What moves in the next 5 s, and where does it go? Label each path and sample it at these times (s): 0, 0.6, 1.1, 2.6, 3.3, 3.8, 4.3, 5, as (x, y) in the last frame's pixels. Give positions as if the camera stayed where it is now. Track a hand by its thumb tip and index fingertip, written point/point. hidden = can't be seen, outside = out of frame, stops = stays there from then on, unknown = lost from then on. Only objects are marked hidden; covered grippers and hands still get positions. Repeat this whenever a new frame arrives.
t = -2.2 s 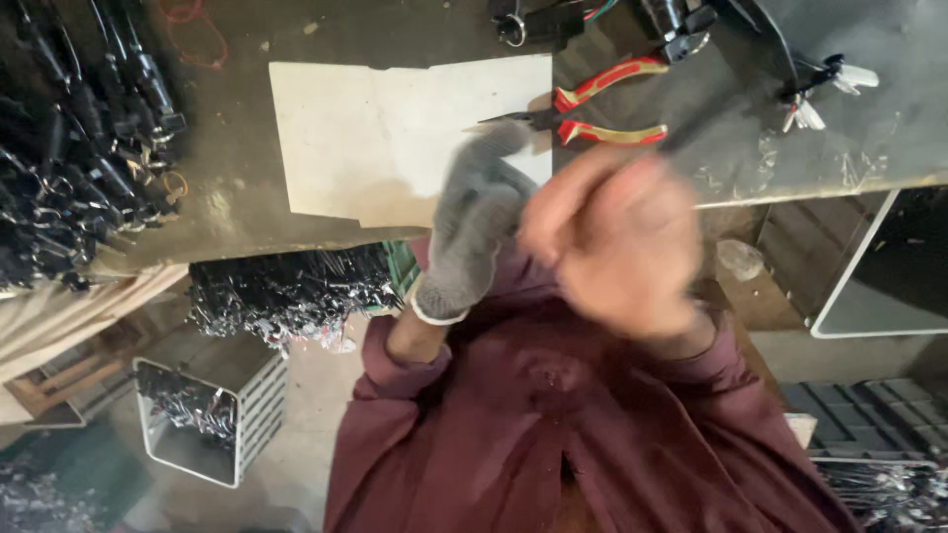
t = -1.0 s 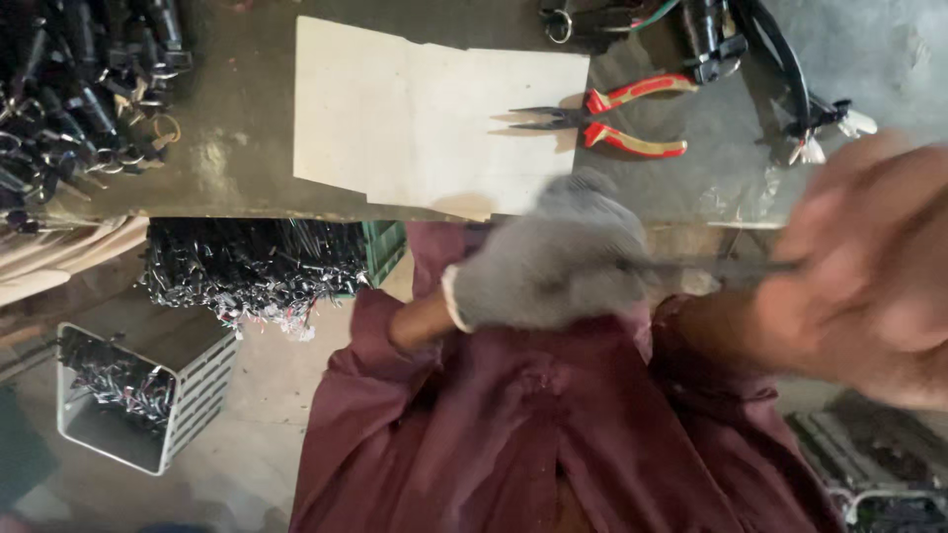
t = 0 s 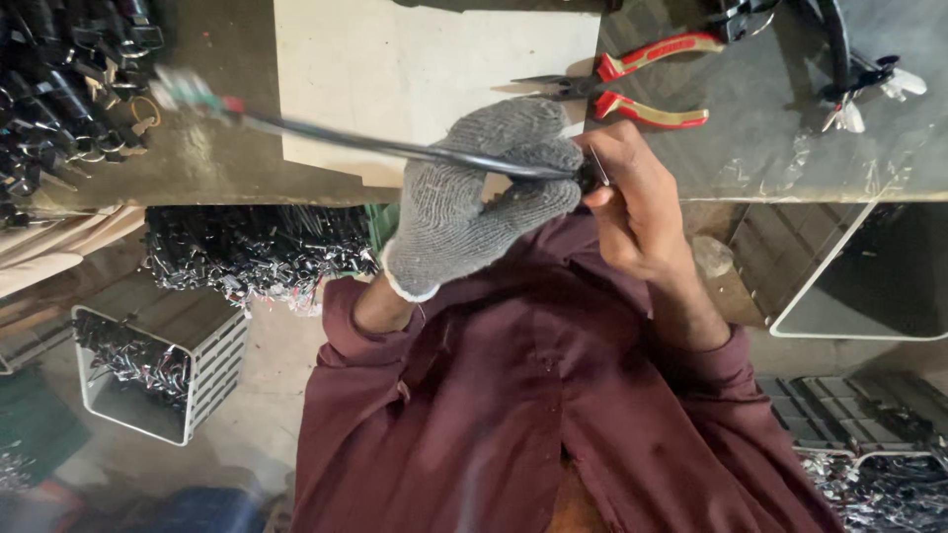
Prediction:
red and yellow needle-nose pliers: (610, 86) (610, 86) (610, 86) (609, 87) (608, 178) (598, 174) (610, 185) (607, 176)
black ignition switch with cable: (541, 172) (531, 179) (527, 164) (530, 118) (555, 197) (543, 182) (563, 167) (574, 214)
left hand: (569, 194)/(562, 152) (554, 200)/(552, 146) (536, 188)/(525, 132) (519, 147)/(536, 114) (546, 204)/(544, 144) (563, 221)/(518, 125) (538, 195)/(529, 138) (555, 252)/(580, 171)
right hand: (584, 177)/(578, 144) (567, 189)/(567, 150) (569, 185)/(551, 153) (585, 141)/(653, 60) (552, 162)/(610, 153) (575, 184)/(599, 150) (604, 184)/(621, 170) (552, 165)/(597, 150)

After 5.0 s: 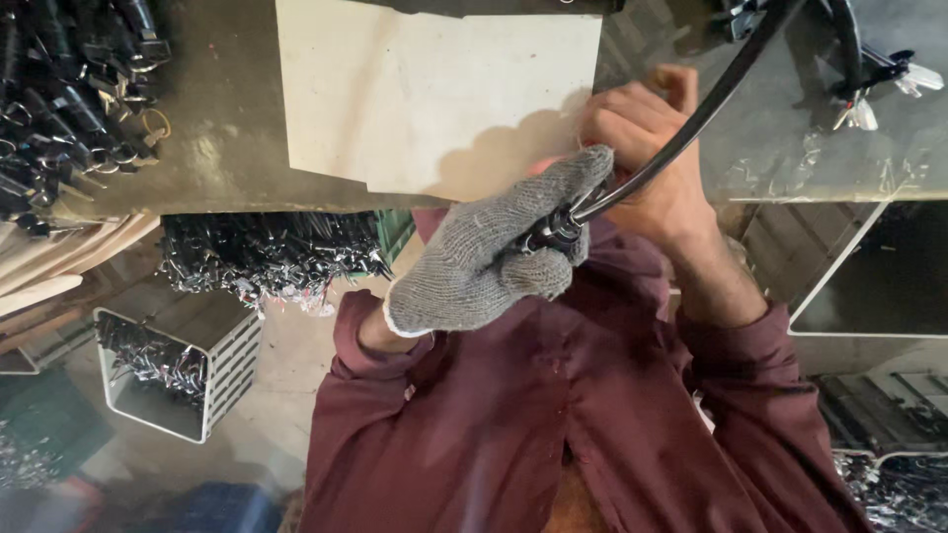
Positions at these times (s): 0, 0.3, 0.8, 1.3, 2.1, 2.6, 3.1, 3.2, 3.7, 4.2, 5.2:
red and yellow needle-nose pliers: (610, 181) (614, 149) (618, 100) stops
black ignition switch with cable: hidden hidden hidden hidden (583, 197) (515, 200) (661, 275) (684, 294) (517, 105) (549, 174) (538, 158)
left hand: (559, 256)/(583, 174) (572, 261)/(586, 165) outside (579, 389)/(619, 309) (574, 238)/(577, 188) (390, 135)/(461, 85) (676, 292)/(694, 275) (680, 327)/(699, 297) (505, 131)/(520, 70) (556, 195)/(534, 163) (546, 183)/(532, 156)
right hand: (556, 167)/(602, 152) (552, 178)/(604, 156) (669, 79)/(694, 35) outside (692, 137)/(653, 125) (542, 208)/(556, 198) outside/(775, 291) outside (527, 176)/(571, 101) (589, 191)/(591, 140) (575, 177)/(553, 151)

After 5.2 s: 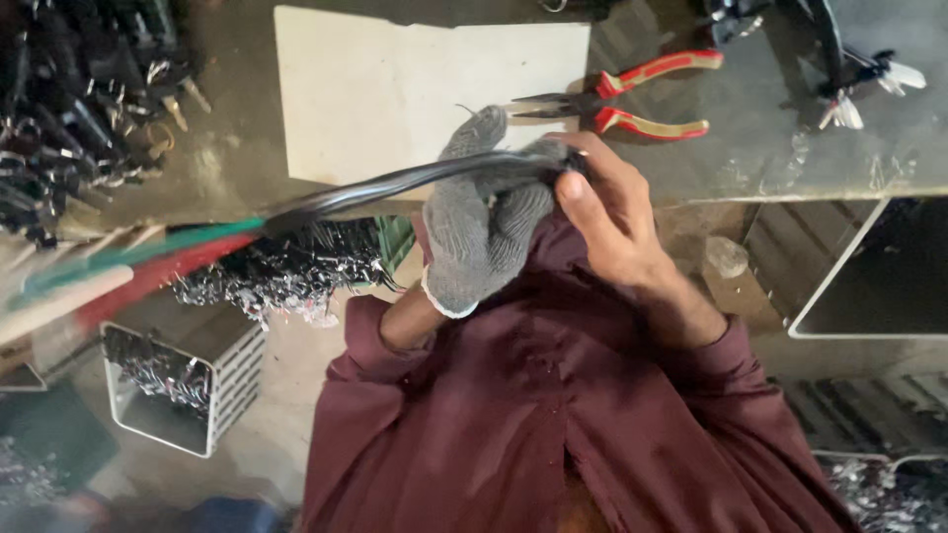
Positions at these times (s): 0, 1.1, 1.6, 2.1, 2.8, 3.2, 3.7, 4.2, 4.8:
red and yellow needle-nose pliers: (609, 104) (609, 104) (620, 111) (591, 183) (593, 191) (610, 190) (601, 197) (588, 170) (581, 128)
black ignition switch with cable: (533, 163) (558, 137) (530, 157) (561, 218) (550, 197) (556, 174) (566, 219) (548, 163) (466, 168)
left hand: (541, 188)/(527, 161) (563, 191)/(557, 120) (536, 181)/(545, 152) (518, 226)/(536, 199) (566, 232)/(523, 152) (547, 198)/(514, 144) (563, 269)/(558, 182) (537, 188)/(505, 107) (464, 190)/(439, 117)
right hand: (570, 180)/(548, 156) (585, 157)/(579, 135) (600, 138)/(650, 80) (559, 183)/(583, 153) (568, 190)/(580, 156) (601, 188)/(622, 172) (554, 180)/(579, 156) (567, 172)/(597, 151) (551, 155)/(595, 97)

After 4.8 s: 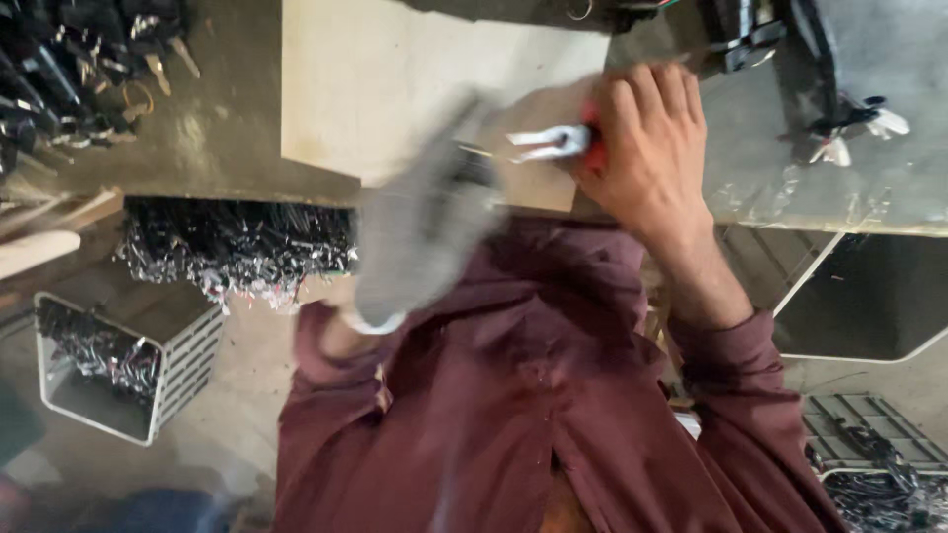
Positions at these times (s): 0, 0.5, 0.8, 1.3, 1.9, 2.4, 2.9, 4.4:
red and yellow needle-nose pliers: (590, 138) (598, 119) stops
black ignition switch with cable: hidden hidden (672, 107) (506, 239) (583, 154) (637, 276) (546, 189) (538, 171)
left hand: (462, 187)/(445, 111) (561, 100)/(547, 5) (646, 154)/(631, 66) (531, 189)/(544, 161) (566, 208)/(572, 209) (657, 306)/(645, 237) (527, 197)/(551, 223) (565, 209)/(562, 150)

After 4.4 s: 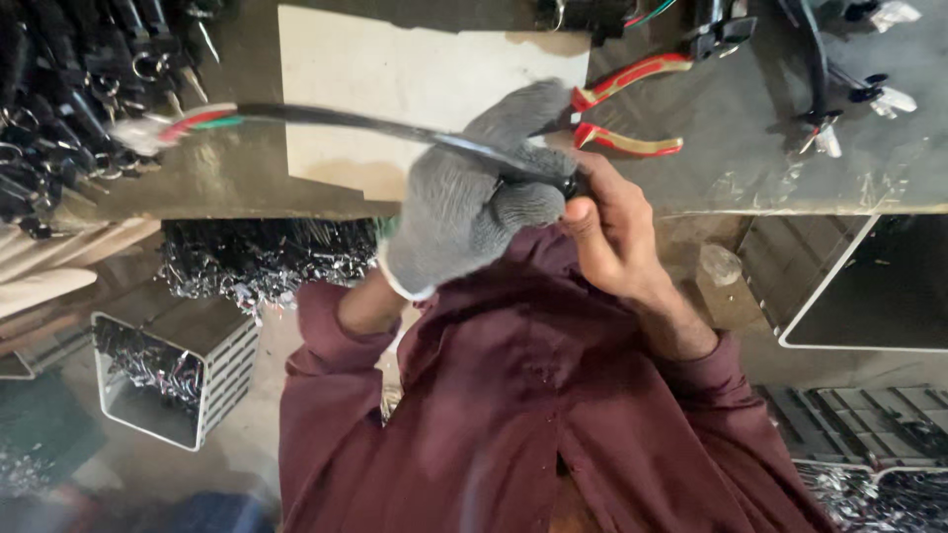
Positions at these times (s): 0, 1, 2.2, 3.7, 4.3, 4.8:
red and yellow needle-nose pliers: (587, 117) (587, 117) (609, 182) (589, 193) (574, 147) (588, 123)
black ignition switch with cable: (533, 173) (531, 182) (554, 219) (545, 184) (472, 172) hidden
black ignition switch with cable: (619, 19) (619, 19) (619, 19) (619, 19) (619, 19) (572, 121)
left hand: (561, 209)/(554, 151) (548, 214)/(553, 206) (585, 272)/(539, 158) (543, 228)/(522, 145) (479, 202)/(459, 120) (595, 131)/(573, 37)
right hand: (576, 201)/(561, 165) (558, 221)/(535, 212) (592, 175)/(605, 148) (560, 196)/(584, 168) (567, 168)/(583, 128) (660, 79)/(659, 27)

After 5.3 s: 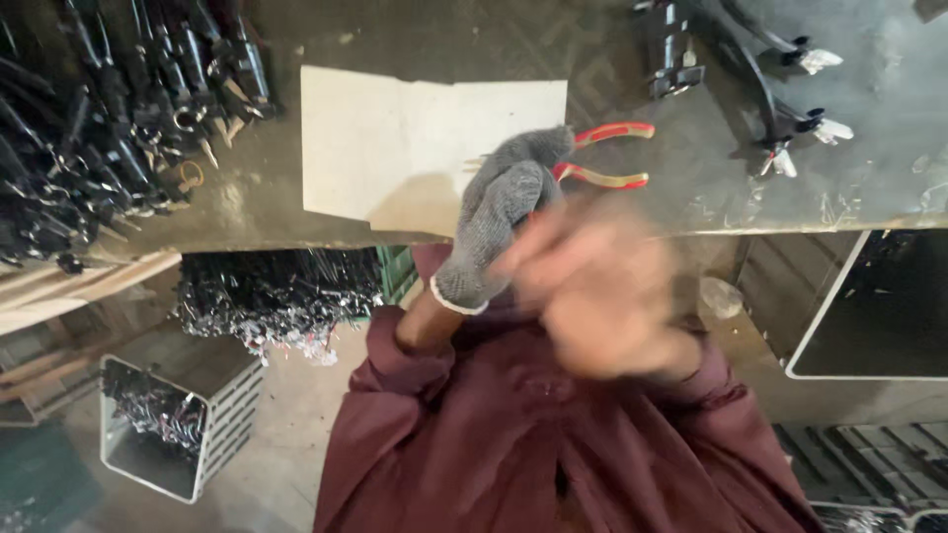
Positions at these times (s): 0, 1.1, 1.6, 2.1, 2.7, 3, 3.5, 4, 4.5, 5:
red and yellow needle-nose pliers: (572, 155) (572, 155) (572, 155) (572, 155) (572, 155) (572, 155) (572, 155) (572, 155) (594, 146) (586, 203)
black ignition switch with cable: (530, 216) (642, 281) (523, 186) (532, 236) (539, 223) (569, 180) (535, 200) (541, 190) (530, 181) (543, 229)
left hand: (541, 192)/(566, 167) (630, 298)/(630, 275) (520, 197)/(510, 167) (541, 256)/(513, 231) (565, 233)/(549, 190) (551, 230)/(534, 170) (557, 248)/(564, 202) (546, 223)/(553, 200) (521, 200)/(532, 175) (540, 237)/(533, 170)
right hand: (599, 208)/(615, 179) outside/(946, 245) (570, 228)/(581, 205) (574, 223)/(573, 180) (566, 234)/(565, 189) (575, 213)/(556, 186) (556, 235)/(534, 220) (575, 225)/(555, 180) (590, 176)/(628, 129) (557, 194)/(577, 178)

